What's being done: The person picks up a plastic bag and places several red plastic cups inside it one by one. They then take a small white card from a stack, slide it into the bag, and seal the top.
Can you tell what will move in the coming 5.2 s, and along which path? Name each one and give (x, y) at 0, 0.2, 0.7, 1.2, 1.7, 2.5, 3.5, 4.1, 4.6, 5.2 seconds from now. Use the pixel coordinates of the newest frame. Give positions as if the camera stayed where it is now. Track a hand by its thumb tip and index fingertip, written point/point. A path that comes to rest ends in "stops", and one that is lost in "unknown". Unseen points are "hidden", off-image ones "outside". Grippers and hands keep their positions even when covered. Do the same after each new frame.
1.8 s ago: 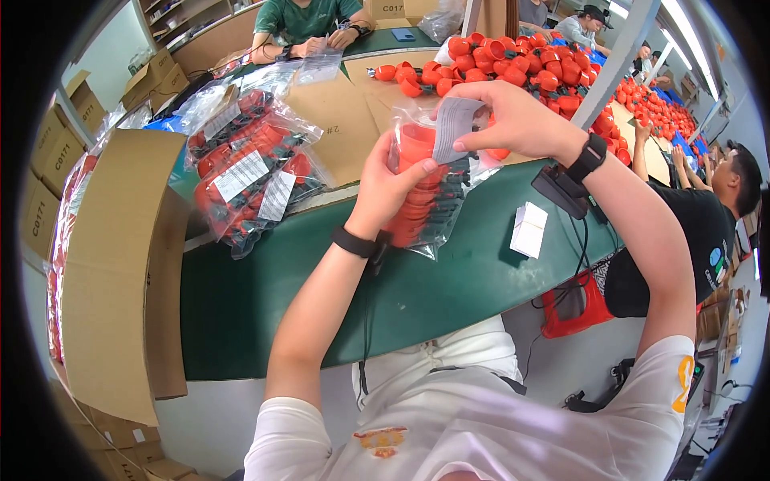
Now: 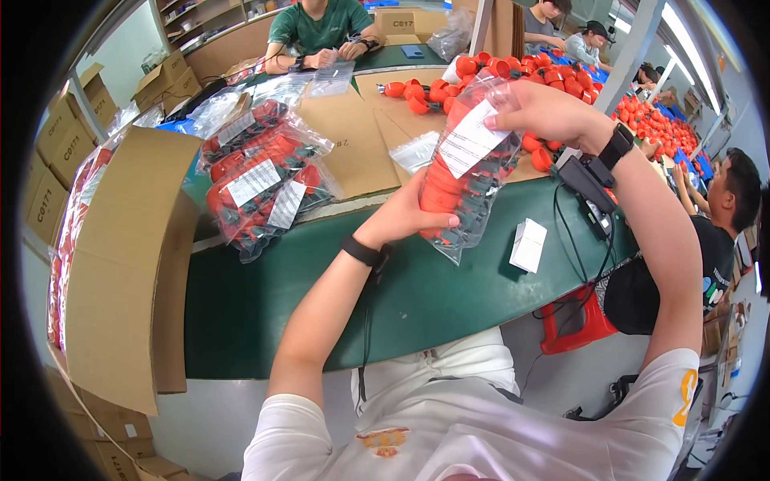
clear zip bag of red cups: (469, 171) (471, 172) (469, 170) (464, 171) (437, 174) (447, 181) (446, 187) (436, 186) stops
small white printed card: (473, 138) (471, 160) (467, 176) (474, 198) (449, 203) (455, 216) (450, 221) (444, 218) stops
left hand: (460, 222)/(451, 173) (458, 221)/(449, 169) (461, 222)/(449, 167) (462, 223)/(444, 154) (437, 177)/(429, 150) (447, 191)/(434, 148) (446, 194)/(434, 149) (434, 175)/(425, 146) unknown
right hand: (485, 126)/(475, 119) (483, 127)/(480, 124) (486, 143)/(482, 136) (479, 141)/(475, 136) (477, 181)/(471, 171) (468, 163)/(471, 135) (471, 139)/(486, 96) (490, 142)/(488, 108) (484, 153)/(483, 139) (493, 154)/(492, 147)

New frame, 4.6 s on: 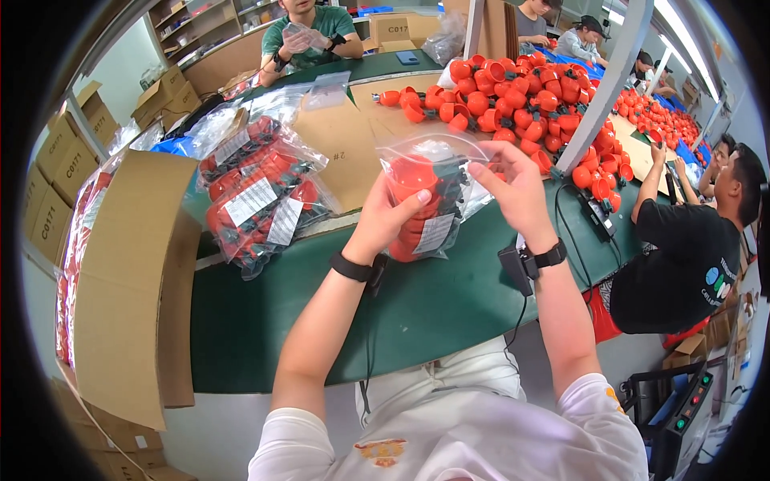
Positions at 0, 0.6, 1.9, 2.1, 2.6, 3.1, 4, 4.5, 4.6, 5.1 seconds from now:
clear zip bag of red cups: (428, 196) (431, 196) (435, 201) (435, 201) (436, 204) (447, 221) (465, 242) (465, 246) stops
small white printed card: (434, 233) (434, 234) (441, 238) (444, 238) (446, 241) (466, 246) hidden hidden hidden hidden
right hand: (475, 162)/(474, 147) (485, 163)/(484, 155) (483, 178)/(484, 169) (481, 179)/(482, 168) (475, 179)/(480, 169) (483, 190)/(488, 185) (509, 209)/(510, 206) (507, 218)/(511, 215) (506, 220)/(511, 218) (504, 226)/(511, 225)

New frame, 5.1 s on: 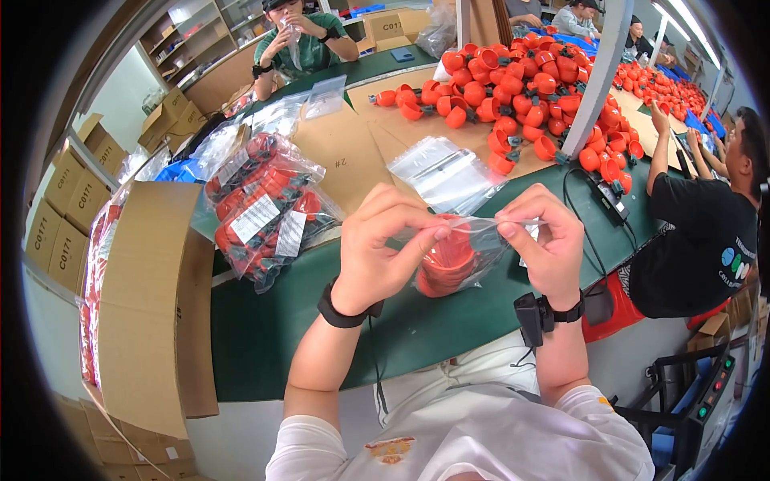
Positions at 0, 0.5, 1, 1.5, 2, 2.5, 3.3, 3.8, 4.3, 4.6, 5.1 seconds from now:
clear zip bag of red cups: (457, 254) (452, 260) (449, 265) (453, 267) (406, 244) (412, 239) (417, 216) (379, 198) (350, 175) (351, 172) (358, 169)
small white printed card: hidden hidden hidden hidden (414, 268) (425, 265) (424, 248) (392, 218) (368, 189) (366, 193) (372, 199)
left hand: (441, 237)/(444, 215) (440, 232)/(441, 221) (442, 239)/(438, 228) (444, 243)/(447, 233) (394, 211)/(400, 199) (384, 202)/(380, 189) (426, 226)/(408, 186) (353, 177)/(350, 161) (315, 164)/(316, 152) (313, 162)/(329, 150) (364, 200)/(352, 159)
right hand: (499, 225)/(506, 224) (493, 228)/(499, 220) (484, 234)/(490, 227) (480, 236)/(482, 232) (539, 199)/(538, 183) (470, 194)/(452, 190) (476, 156)/(449, 153) (457, 175)/(423, 178) (399, 239)/(395, 191) (397, 249)/(385, 204) (396, 252)/(391, 201)

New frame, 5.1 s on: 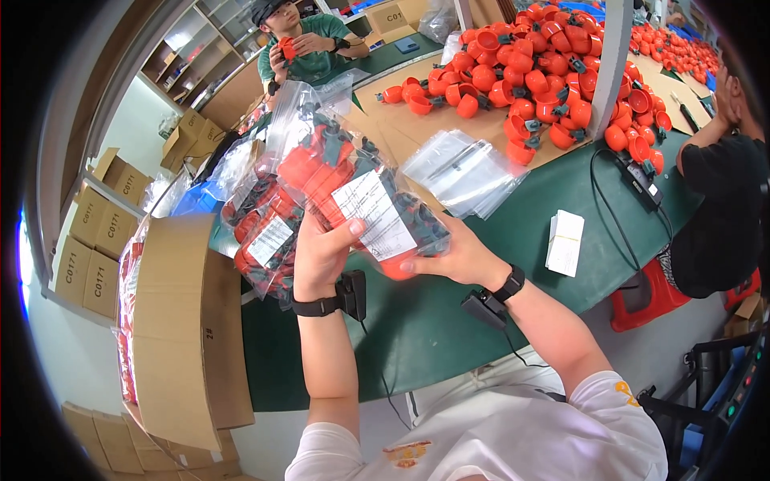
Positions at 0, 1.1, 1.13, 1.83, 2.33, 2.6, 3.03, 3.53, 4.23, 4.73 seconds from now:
clear zip bag of red cups: (355, 186) (361, 190) (361, 190) (364, 188) (360, 187) (395, 197) (408, 201) (401, 197) (373, 188) (317, 196)
small white printed card: (374, 215) (393, 219) (393, 219) (395, 218) (387, 220) (419, 231) (426, 229) (416, 221) (388, 210) (337, 210)
left hand: (362, 221)/(349, 175) (381, 230)/(358, 181) (381, 229)/(357, 180) (383, 233)/(359, 179) (378, 231)/(356, 181) (406, 237)/(370, 172) (409, 242)/(374, 176) (398, 226)/(362, 169) (373, 200)/(346, 169) (344, 191)/(312, 167)
right hand: (404, 269)/(398, 213) (409, 273)/(395, 221) (409, 273)/(394, 221) (415, 269)/(396, 217) (414, 264)/(408, 206) (438, 210)/(435, 190) (438, 207)/(441, 199) (452, 186)/(441, 186) (438, 212)/(420, 185) (428, 229)/(408, 205)

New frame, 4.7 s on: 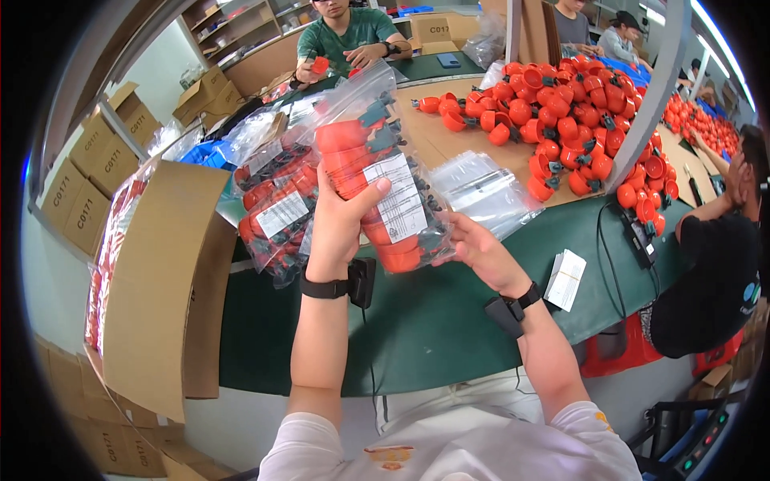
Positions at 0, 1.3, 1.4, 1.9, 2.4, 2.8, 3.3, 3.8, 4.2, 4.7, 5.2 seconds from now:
clear zip bag of red cups: (378, 178) (378, 179) (375, 182) (366, 189) (389, 183) (440, 179) (329, 110) (269, 169) stops
small white printed card: (396, 197) (393, 208) (389, 212) (381, 227) (414, 212) (461, 203) (350, 104) (260, 173) stops
left hand: (384, 182)/(352, 150) (383, 191)/(383, 167) (381, 196)/(384, 171) (375, 221)/(378, 178) (401, 198)/(382, 161) (390, 168)/(398, 151) (249, 180)/(227, 161) (248, 180)/(246, 152) (378, 173)/(378, 163) (430, 247)/(426, 224) (431, 251)/(425, 227)
right hand: (453, 239)/(434, 211) (437, 261)/(428, 230) (436, 265)/(431, 231) (435, 271)/(431, 231) (434, 253)/(425, 223) (454, 234)/(447, 221) (324, 139)/(312, 143) (362, 168)/(338, 199) (447, 240)/(452, 217) (468, 234)/(472, 213) (476, 225)/(475, 215)

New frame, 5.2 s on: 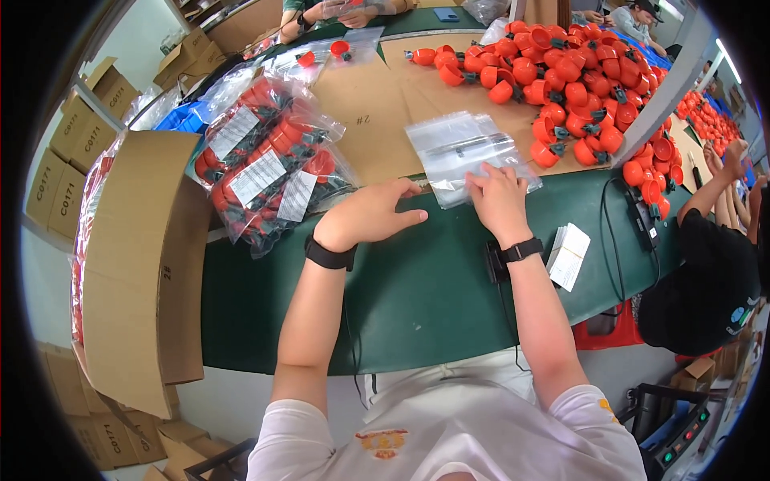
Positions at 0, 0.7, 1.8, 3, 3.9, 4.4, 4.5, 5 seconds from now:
empty clear zip bag: (469, 158) (466, 160) (457, 173) (413, 214) (404, 236) (432, 230) (440, 212) (443, 199)
left hand: (422, 216)/(416, 190) (415, 211)/(408, 186) (407, 178)/(407, 159) (425, 209)/(427, 202) (389, 164)/(395, 172) (426, 209)/(422, 206) (422, 179)/(418, 166) (464, 229)/(444, 224)
right hand: (471, 188)/(471, 178) (459, 187)/(462, 184) (540, 152)/(513, 151) (447, 203)/(449, 168) (482, 189)/(467, 158) (458, 223)/(454, 222) (464, 211)/(465, 212) (461, 206)/(467, 213)

